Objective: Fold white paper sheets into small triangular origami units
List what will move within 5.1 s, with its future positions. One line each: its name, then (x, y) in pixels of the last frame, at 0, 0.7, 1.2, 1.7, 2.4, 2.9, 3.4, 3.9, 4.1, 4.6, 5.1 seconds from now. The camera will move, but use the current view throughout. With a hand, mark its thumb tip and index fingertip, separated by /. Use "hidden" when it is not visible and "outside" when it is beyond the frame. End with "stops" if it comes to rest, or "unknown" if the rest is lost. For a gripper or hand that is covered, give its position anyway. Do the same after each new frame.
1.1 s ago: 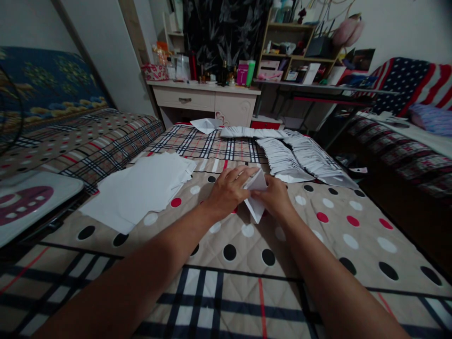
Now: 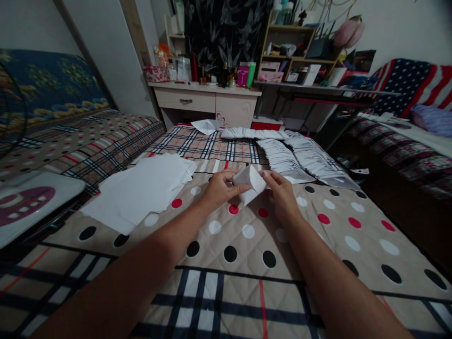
folded white paper: (250, 184) (244, 184) (244, 190) (241, 192) (243, 193) (245, 169) (249, 183) (252, 190) (255, 190) (251, 197) (252, 196)
left hand: (251, 187)/(245, 185) (253, 193)/(245, 188) (249, 178)/(239, 193) (243, 183)/(234, 185) (245, 175)/(243, 178) (233, 170)/(228, 165) (232, 170)/(235, 172) (252, 186)/(251, 177) (249, 184)/(253, 181) (249, 183)/(253, 184) (250, 188)/(255, 187)
right hand: (262, 173)/(258, 176) (254, 183)/(255, 180) (253, 183)/(254, 185) (255, 182)/(253, 184) (256, 179)/(255, 183) (264, 174)/(252, 174) (259, 179)/(258, 179) (259, 178)/(259, 184) (261, 175)/(258, 183) (251, 185)/(251, 186) (260, 182)/(256, 181)

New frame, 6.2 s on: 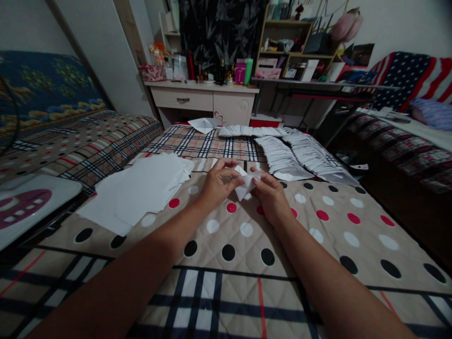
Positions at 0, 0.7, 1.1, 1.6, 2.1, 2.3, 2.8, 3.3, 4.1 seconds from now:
folded white paper: (245, 183) (248, 186) (243, 191) (237, 188) (241, 201) (236, 204) (234, 199) (241, 196) (240, 196)
left hand: (245, 179)/(243, 179) (243, 181)/(238, 179) (245, 179)/(244, 179) (236, 171)/(236, 174) (244, 180)/(241, 185) (242, 175)/(234, 189) (235, 174)/(227, 184) (246, 217)/(238, 201) (238, 200)/(237, 183)
right hand: (253, 179)/(252, 176) (254, 179)/(261, 174) (245, 182)/(253, 175) (247, 180)/(249, 185) (243, 184)/(243, 190) (239, 188)/(240, 194) (240, 190)/(240, 194) (247, 190)/(248, 192) (244, 197)/(251, 188)

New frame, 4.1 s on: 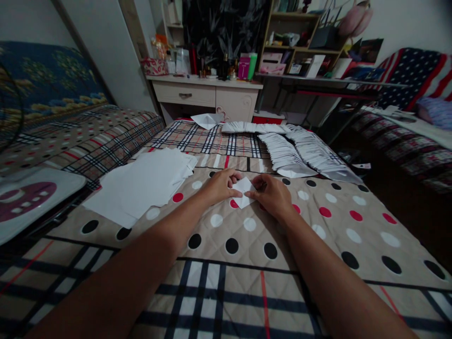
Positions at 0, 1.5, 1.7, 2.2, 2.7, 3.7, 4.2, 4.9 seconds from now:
left hand: (241, 196)/(240, 179) (240, 191)/(237, 190) (235, 191)/(233, 189) (239, 190)/(239, 186) (236, 190)/(238, 192) (233, 193)/(239, 197) (238, 195)/(238, 198) (234, 196)/(238, 181)
right hand: (247, 193)/(254, 184) (250, 197)/(250, 190) (252, 198)/(251, 192) (251, 195)/(250, 188) (257, 197)/(248, 194) (259, 202)/(249, 206) (253, 204)/(250, 207) (249, 201)/(245, 201)

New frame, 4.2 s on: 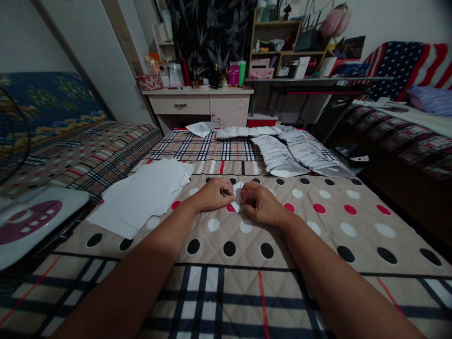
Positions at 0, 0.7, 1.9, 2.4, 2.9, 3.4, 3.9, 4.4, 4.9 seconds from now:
folded white paper: (237, 197) (235, 196) (241, 183) stops
left hand: (233, 198)/(233, 201) (231, 199)/(233, 185) (235, 183)/(231, 182) (242, 183)/(237, 182) (238, 181)/(234, 180) (233, 181)/(227, 177) (227, 190)/(231, 187) (226, 185)/(228, 186) (226, 186)/(231, 186)
right hand: (248, 206)/(245, 209) (245, 204)/(241, 204) (248, 183)/(249, 193) (243, 187)/(244, 191) (248, 183)/(256, 196) (250, 189)/(247, 178) (249, 188)/(245, 185) (245, 189)/(243, 183) (247, 182)/(244, 180)

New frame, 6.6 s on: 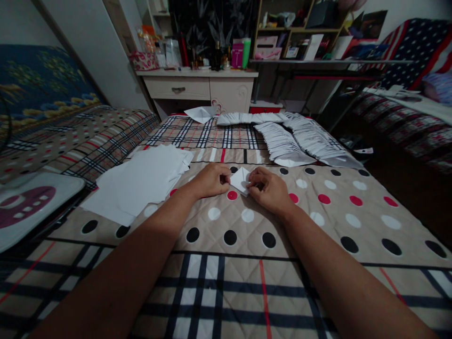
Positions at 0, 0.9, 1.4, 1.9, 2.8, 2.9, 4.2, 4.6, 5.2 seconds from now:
folded white paper: (241, 181) (242, 180) (242, 178) (243, 163) (248, 167) (249, 171) (238, 192) stops
left hand: (226, 185)/(227, 186) (235, 187)/(229, 177) (233, 179)/(228, 178) (247, 163)/(243, 171) (246, 190)/(248, 186) (237, 177)/(239, 175) (228, 184)/(237, 186) stops
right hand: (252, 188)/(250, 190) (244, 191)/(253, 170) (250, 176)/(250, 182) (254, 165)/(249, 174) (255, 165)/(255, 170) (254, 167)/(256, 168) (251, 190)/(242, 192) (252, 190)/(244, 194) (254, 190)/(246, 195)

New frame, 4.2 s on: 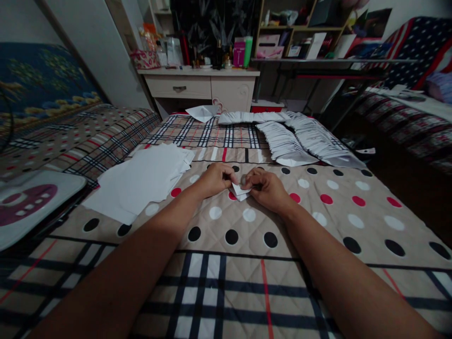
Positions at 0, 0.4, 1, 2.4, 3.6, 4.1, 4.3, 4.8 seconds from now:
folded white paper: (240, 191) (241, 192) (241, 192) (243, 179) (242, 178) (242, 176) (241, 175) (233, 175)
left hand: (230, 183)/(238, 186) (231, 184)/(240, 187) (231, 185)/(240, 188) (242, 178)/(234, 175) (248, 175)/(241, 173) (243, 171)/(239, 169) (239, 167)/(240, 166) (233, 160)/(232, 150)
right hand: (252, 190)/(244, 192) (254, 189)/(246, 193) (255, 190)/(248, 194) (247, 177)/(248, 178) (249, 177)/(243, 178) (249, 176)/(244, 176) (250, 174)/(244, 175) (244, 180)/(243, 188)

